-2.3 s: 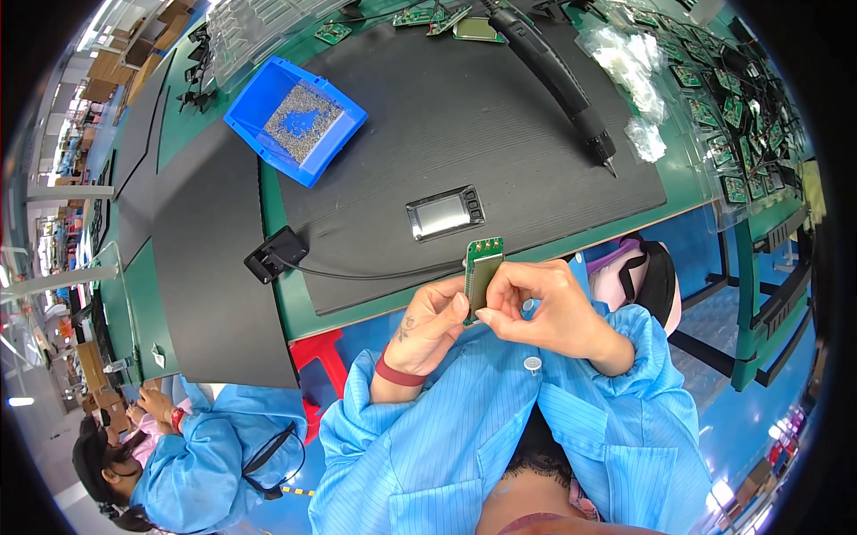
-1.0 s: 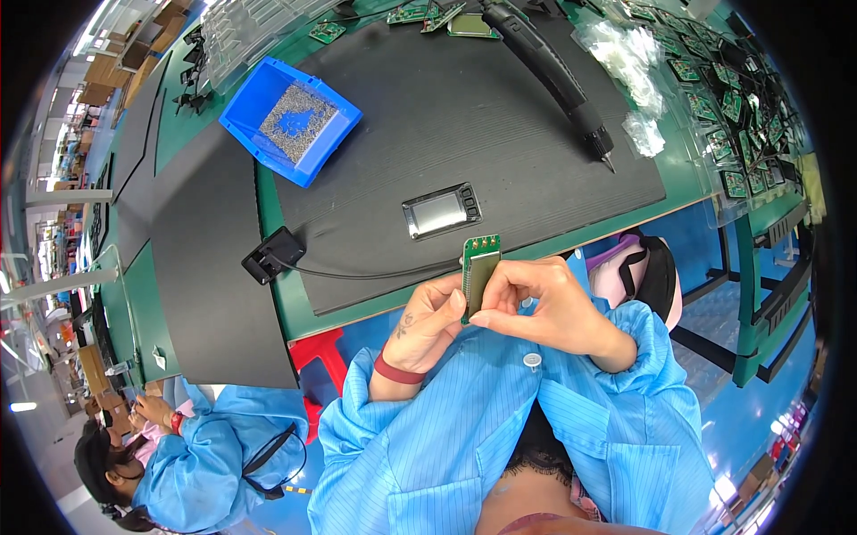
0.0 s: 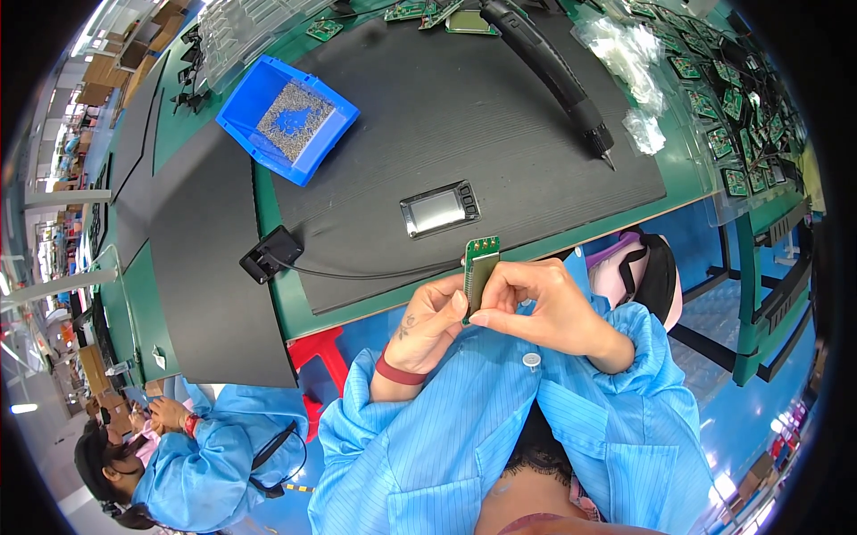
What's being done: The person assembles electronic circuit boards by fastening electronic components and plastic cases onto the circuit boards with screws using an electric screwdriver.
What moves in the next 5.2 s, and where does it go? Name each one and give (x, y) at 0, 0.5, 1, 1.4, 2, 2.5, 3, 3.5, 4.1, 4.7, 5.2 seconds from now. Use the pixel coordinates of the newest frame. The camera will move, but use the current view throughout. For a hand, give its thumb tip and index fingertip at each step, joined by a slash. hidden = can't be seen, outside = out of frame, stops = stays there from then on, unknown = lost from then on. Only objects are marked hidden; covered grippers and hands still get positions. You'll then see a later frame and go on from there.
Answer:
green circuit board with LCD and cable: (479, 274) (481, 276) (481, 279) (474, 278) (470, 274) (455, 272) (461, 267) (463, 267) (469, 248) (470, 244) (491, 223)
clear protective film: hidden hidden hidden hidden hidden (562, 181) (592, 181) (566, 209) (536, 247) (525, 232) (499, 278)
left hand: (463, 301)/(489, 284) (462, 302)/(490, 283) (464, 308)/(489, 284) (457, 303)/(484, 282) (450, 300)/(478, 280) (415, 279)/(471, 265) (418, 269)/(482, 256) (416, 273)/(473, 241) (440, 274)/(484, 235) (451, 276)/(491, 241) (477, 263)/(507, 238)

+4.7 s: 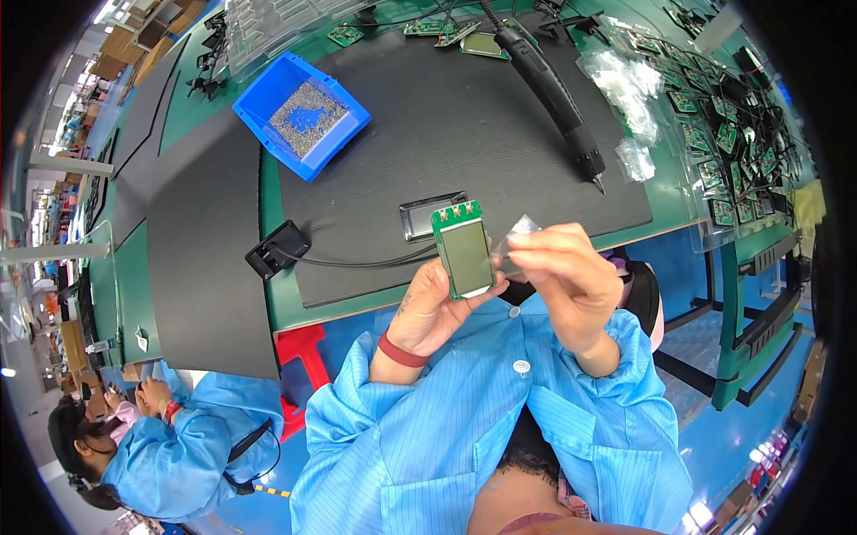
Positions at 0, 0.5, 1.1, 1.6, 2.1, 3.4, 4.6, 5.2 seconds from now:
green circuit board with LCD and cable: (465, 250) (486, 232) (489, 238) (459, 258) (457, 256) (120, 408) (222, 387) (254, 424)
clear protective film: (517, 241) (490, 284) (493, 282) (521, 333) (475, 260) (633, 147) hidden hidden
left hand: (445, 277)/(484, 249) (470, 268)/(499, 248) (467, 263)/(502, 241) (436, 280)/(481, 247) (432, 280)/(470, 249) (143, 469)/(92, 352) (224, 402)/(214, 388) (249, 440)/(241, 422)
right hand: (510, 288)/(499, 268) (507, 298)/(493, 289) (516, 294)/(510, 294) (512, 332)/(505, 326) (486, 277)/(473, 273) (643, 143)/(641, 130) (546, 138)/(527, 120) (484, 273)/(471, 279)

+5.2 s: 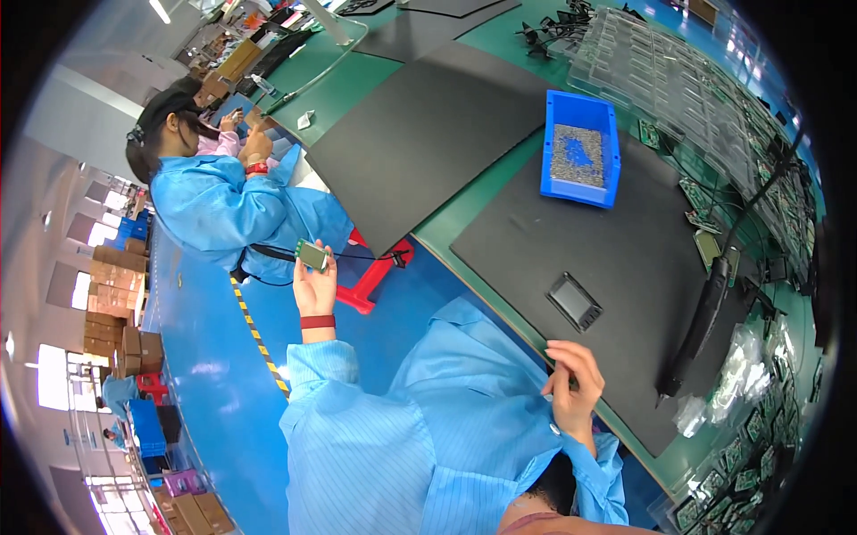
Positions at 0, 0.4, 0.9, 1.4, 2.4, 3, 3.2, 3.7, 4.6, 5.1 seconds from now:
green circuit board with LCD and cable: (312, 255) (292, 297) (290, 274) (310, 222) (308, 217) (313, 195) (315, 194) (312, 197) (316, 205) (319, 209)
green air blow gun: (277, 104) (277, 104) (277, 104) (277, 104) (277, 104) (277, 104) (277, 104) (277, 104) (293, 92) (302, 85)
left hand: (296, 258)/(306, 243) (275, 301)/(285, 284) (275, 278)/(284, 262) (299, 231)/(304, 211) (295, 227)/(302, 205) (316, 202)/(309, 185) (319, 197)/(310, 184) (310, 199)/(307, 185) unknown
right hand: (559, 362)/(551, 356) (548, 369)/(537, 366) (507, 292)/(488, 286) (309, 122)/(305, 117) (347, 98)/(348, 100) (387, 89)/(385, 90) (382, 90)/(377, 86) (373, 91)/(374, 88) (379, 84)/(376, 80) (312, 69)/(304, 53)

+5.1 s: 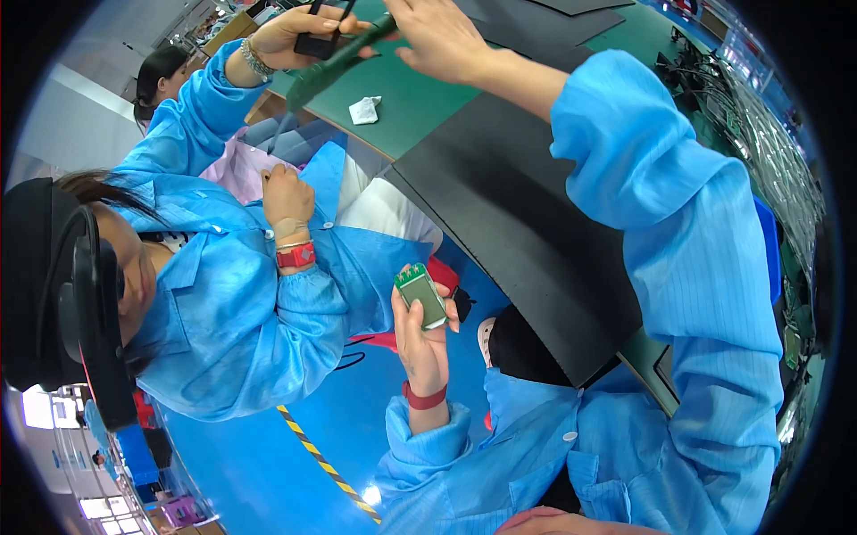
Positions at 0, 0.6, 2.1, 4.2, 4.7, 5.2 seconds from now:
green circuit board with LCD and cable: (420, 297) (422, 326) (431, 432) (439, 429) stops
green air blow gun: (337, 64) (439, 75) (528, 381) (515, 385) stops
left hand: (417, 301)/(411, 272) (414, 334)/(411, 303) (416, 445)/(411, 420) (428, 444)/(420, 420) unknown
right hand: (399, 39)/(386, 9) (486, 74)/(429, 61) (533, 342)/(507, 350) (515, 353)/(509, 355) stops

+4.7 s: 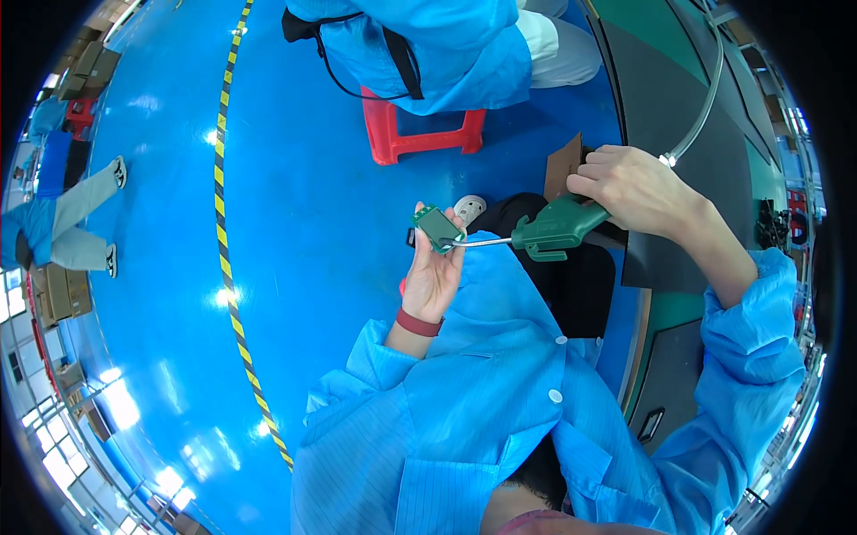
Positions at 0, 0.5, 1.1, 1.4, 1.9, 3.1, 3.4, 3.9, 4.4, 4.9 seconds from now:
green circuit board with LCD and cable: (422, 226) (424, 224) (380, 218) (367, 206) (363, 210) (400, 212) (401, 211) (407, 213) (406, 220) (386, 221)
green air blow gun: (558, 227) (564, 228) (567, 231) (571, 222) (578, 224) (568, 234) (568, 234) (566, 234) (563, 234) (581, 236)
right hand: (591, 195)/(592, 188) (596, 196)/(597, 189) (593, 200)/(590, 190) (594, 188)/(591, 179) (605, 193)/(594, 175) (601, 202)/(602, 193) (601, 201)/(605, 196) (599, 202)/(603, 198) (598, 203)/(601, 199) (607, 202)/(601, 191)

